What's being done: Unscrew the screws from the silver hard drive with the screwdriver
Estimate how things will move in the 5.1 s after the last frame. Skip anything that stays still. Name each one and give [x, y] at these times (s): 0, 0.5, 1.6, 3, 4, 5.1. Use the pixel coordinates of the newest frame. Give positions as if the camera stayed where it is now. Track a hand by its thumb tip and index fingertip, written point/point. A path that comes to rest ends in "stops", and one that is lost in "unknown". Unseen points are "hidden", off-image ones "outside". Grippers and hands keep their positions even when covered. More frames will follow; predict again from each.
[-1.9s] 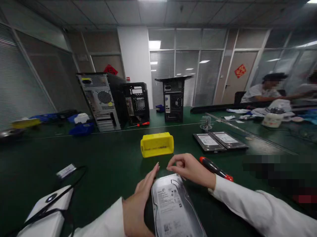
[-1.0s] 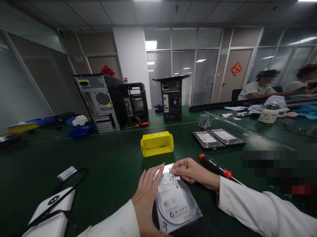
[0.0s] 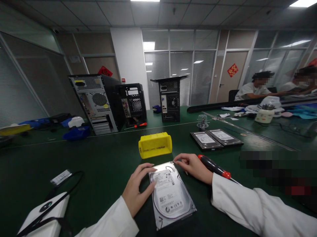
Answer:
red and black screwdriver: [223, 172] [223, 172] [223, 172] [223, 172] hidden [178, 123]
left hand: [155, 180]/[157, 172] [154, 178]/[154, 164] [174, 165]/[172, 162] [172, 165]/[170, 155] [173, 165]/[174, 159] [173, 166]/[176, 161]
right hand: [175, 162]/[174, 163] [176, 165]/[175, 161] [177, 168]/[177, 161] [179, 161]/[174, 158] [185, 153]/[180, 147] [176, 101]/[169, 112]

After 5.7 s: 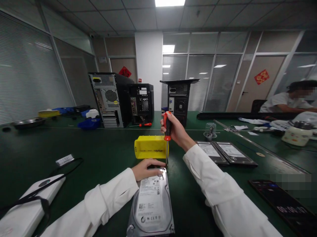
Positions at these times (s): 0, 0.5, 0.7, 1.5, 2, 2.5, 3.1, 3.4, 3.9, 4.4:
red and black screwdriver: [168, 135] [167, 136] [166, 137] [162, 141] [166, 141] [165, 140] stops
right hand: [168, 113]/[163, 116] [167, 115]/[159, 117] [166, 115]/[161, 117] [155, 126]/[153, 118] [162, 130]/[163, 121] [163, 121]/[157, 121] [157, 121]/[156, 119] [161, 121]/[159, 119] [160, 122]/[160, 120] [162, 118]/[159, 120]

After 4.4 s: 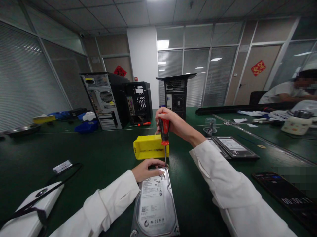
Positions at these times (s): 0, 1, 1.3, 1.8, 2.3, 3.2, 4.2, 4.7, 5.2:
right hand: [159, 116]/[157, 119] [154, 122]/[156, 120] [158, 119]/[155, 120] [161, 118]/[156, 119] [157, 123]/[152, 122] [160, 121]/[154, 121] [158, 129]/[160, 124] [158, 118]/[158, 126] [155, 125]/[160, 121]

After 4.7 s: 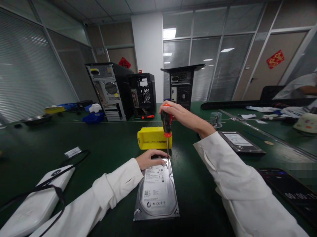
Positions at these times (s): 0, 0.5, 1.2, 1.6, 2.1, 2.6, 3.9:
right hand: [163, 107]/[162, 115] [159, 114]/[164, 110] [159, 112]/[157, 111] [161, 110]/[159, 110] [162, 106]/[159, 110] [157, 113]/[160, 111] [158, 112]/[158, 112]

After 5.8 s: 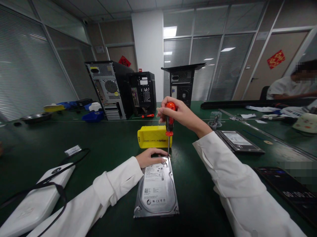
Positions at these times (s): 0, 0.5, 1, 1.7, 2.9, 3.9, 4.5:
left hand: [166, 161]/[169, 156] [166, 161]/[170, 156] [166, 161]/[170, 156] [166, 161]/[169, 156] [146, 220]/[154, 157] [148, 216]/[157, 156] [148, 218]/[157, 159]
right hand: [160, 110]/[163, 110] [159, 107]/[161, 107] [160, 107]/[157, 107] [158, 108]/[157, 109] [163, 111]/[166, 110] [166, 103]/[165, 108] [165, 105]/[165, 106]

